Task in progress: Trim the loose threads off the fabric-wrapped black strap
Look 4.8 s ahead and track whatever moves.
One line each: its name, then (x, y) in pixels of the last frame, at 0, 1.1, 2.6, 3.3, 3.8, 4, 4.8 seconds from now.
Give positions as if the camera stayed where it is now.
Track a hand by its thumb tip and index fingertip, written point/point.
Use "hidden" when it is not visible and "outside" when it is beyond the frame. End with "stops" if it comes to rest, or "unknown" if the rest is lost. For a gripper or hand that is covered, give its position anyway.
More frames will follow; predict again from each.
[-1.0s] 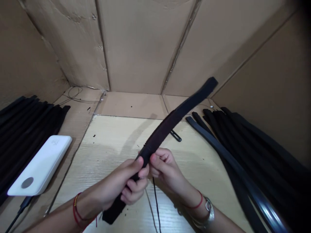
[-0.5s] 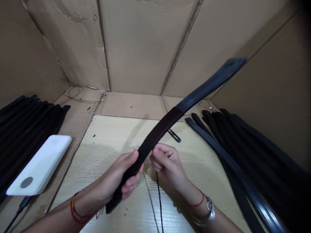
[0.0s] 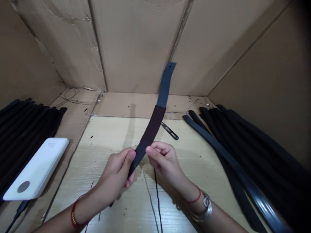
fabric-wrapped black strap: (149, 136) (150, 139) (148, 145) (136, 143) (141, 143) (143, 143) (145, 138)
dark thread: (157, 194) (157, 197) (154, 197) (152, 199) (154, 197) stops
left hand: (136, 149)/(134, 165) (142, 153)/(142, 166) (134, 148)/(136, 180) (127, 142)/(128, 171) (133, 148)/(129, 171) (133, 147)/(134, 173) (134, 146)/(139, 165)
right hand: (146, 147)/(149, 155) (140, 154)/(137, 160) (142, 158)/(139, 160) (138, 155)/(138, 161) (140, 155)/(143, 167) (140, 154)/(141, 170) (146, 150)/(140, 150)

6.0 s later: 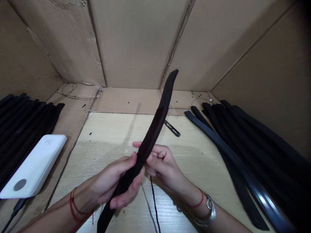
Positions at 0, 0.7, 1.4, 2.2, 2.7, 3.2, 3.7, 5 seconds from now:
fabric-wrapped black strap: (149, 141) (146, 133) (149, 136) (142, 135) (148, 138) (143, 137) (152, 138) (149, 139)
left hand: (136, 152)/(138, 184) (139, 150)/(143, 164) (142, 152)/(141, 163) (136, 145)/(143, 162) (138, 147)/(143, 167) (133, 144)/(141, 159) (135, 146)/(142, 174) (136, 147)/(138, 170)
right hand: (143, 154)/(133, 146) (144, 145)/(143, 159) (144, 146)/(136, 140) (144, 142)/(142, 158) (143, 149)/(138, 154) (142, 148)/(141, 156) (143, 155)/(134, 151) (140, 151)/(135, 152)

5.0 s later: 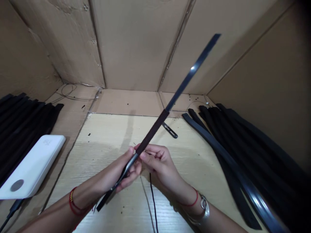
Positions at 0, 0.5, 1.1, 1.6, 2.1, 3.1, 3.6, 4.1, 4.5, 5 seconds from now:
fabric-wrapped black strap: (147, 140) (138, 135) (145, 137) (142, 136) (148, 140) (144, 139) (140, 139) (134, 136) (139, 139) (139, 136)
left hand: (135, 147)/(136, 171) (135, 146)/(138, 161) (140, 150)/(139, 160) (130, 145)/(141, 164) (135, 147)/(139, 174) (133, 146)/(140, 169) (129, 141)/(139, 164) (124, 140)/(133, 155) (130, 142)/(138, 166) (130, 144)/(133, 168)
right hand: (139, 151)/(133, 153) (140, 146)/(141, 159) (141, 147)/(139, 154) (142, 150)/(141, 161) (140, 155)/(132, 149) (138, 154)/(131, 151) (139, 151)/(136, 164) (138, 152)/(134, 149) (138, 151)/(138, 164) (135, 153)/(135, 148)

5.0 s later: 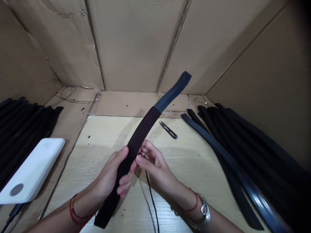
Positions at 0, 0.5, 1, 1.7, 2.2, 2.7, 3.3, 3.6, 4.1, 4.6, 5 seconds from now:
fabric-wrapped black strap: (138, 138) (136, 140) (137, 141) (141, 135) (142, 141) (137, 139) (140, 143) (143, 142) (134, 140) (135, 143) (135, 145)
left hand: (129, 145)/(133, 169) (132, 144)/(134, 165) (131, 144)/(135, 167) (131, 145)/(134, 161) (132, 145)/(128, 172) (130, 145)/(136, 160) (128, 147)/(133, 178) (137, 150)/(134, 163) (126, 144)/(134, 142) (124, 146)/(140, 142) (126, 150)/(147, 144)
right hand: (134, 154)/(134, 150) (134, 152)/(138, 155) (135, 154)/(135, 155) (137, 149)/(135, 158) (136, 153)/(131, 151) (136, 153)/(134, 153) (133, 164)/(131, 152) (135, 158)/(139, 157) (136, 155)/(137, 155) (134, 158)/(134, 159) (136, 157)/(135, 161)

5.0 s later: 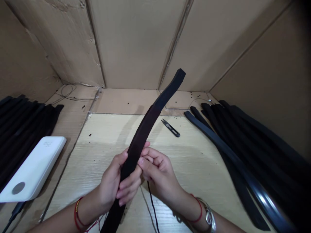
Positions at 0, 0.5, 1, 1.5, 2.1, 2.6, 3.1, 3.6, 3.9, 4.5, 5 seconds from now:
fabric-wrapped black strap: (138, 144) (140, 141) (141, 137) (145, 139) (139, 136) (139, 136) (138, 137) (141, 144) (144, 140) stops
dark thread: (152, 201) (153, 200) (150, 197) (153, 198) (155, 195) (158, 197) (156, 199) (155, 201) (157, 197) (156, 197) (160, 195)
left hand: (128, 149)/(150, 142) (132, 147)/(147, 152) (131, 143)/(135, 167) (137, 148)/(137, 171) (136, 143)/(137, 156) (136, 144)/(137, 159) (135, 147)/(137, 163) (129, 148)/(138, 174) (144, 153)/(138, 158) (143, 153)/(144, 161) (141, 148)/(140, 163)
right hand: (139, 157)/(138, 160) (140, 153)/(140, 155) (139, 152)/(143, 156) (137, 159)/(135, 148) (141, 148)/(144, 152) (142, 149)/(143, 152) (142, 152)/(140, 153) (138, 161)/(130, 155) (141, 151)/(137, 147) (141, 150)/(137, 149) (142, 149)/(141, 156)

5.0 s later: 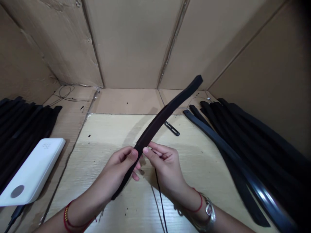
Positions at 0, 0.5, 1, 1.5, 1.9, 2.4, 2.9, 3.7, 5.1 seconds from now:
fabric-wrapped black strap: (145, 138) (144, 135) (146, 139) (145, 139) (144, 138) (139, 137) (144, 143) (141, 140) (141, 142)
left hand: (140, 148)/(140, 163) (134, 146)/(139, 167) (136, 151)/(132, 179) (137, 151)/(132, 178) (138, 148)/(143, 167) (135, 147)/(141, 172) (131, 147)/(146, 195) (134, 146)/(142, 166) (134, 146)/(148, 151)
right hand: (141, 149)/(141, 156) (140, 152)/(134, 146) (138, 159)/(133, 152) (138, 159)/(133, 153) (137, 155)/(137, 157) (142, 153)/(135, 151) (140, 161)/(130, 153) (140, 152)/(141, 163) (138, 158)/(137, 157)

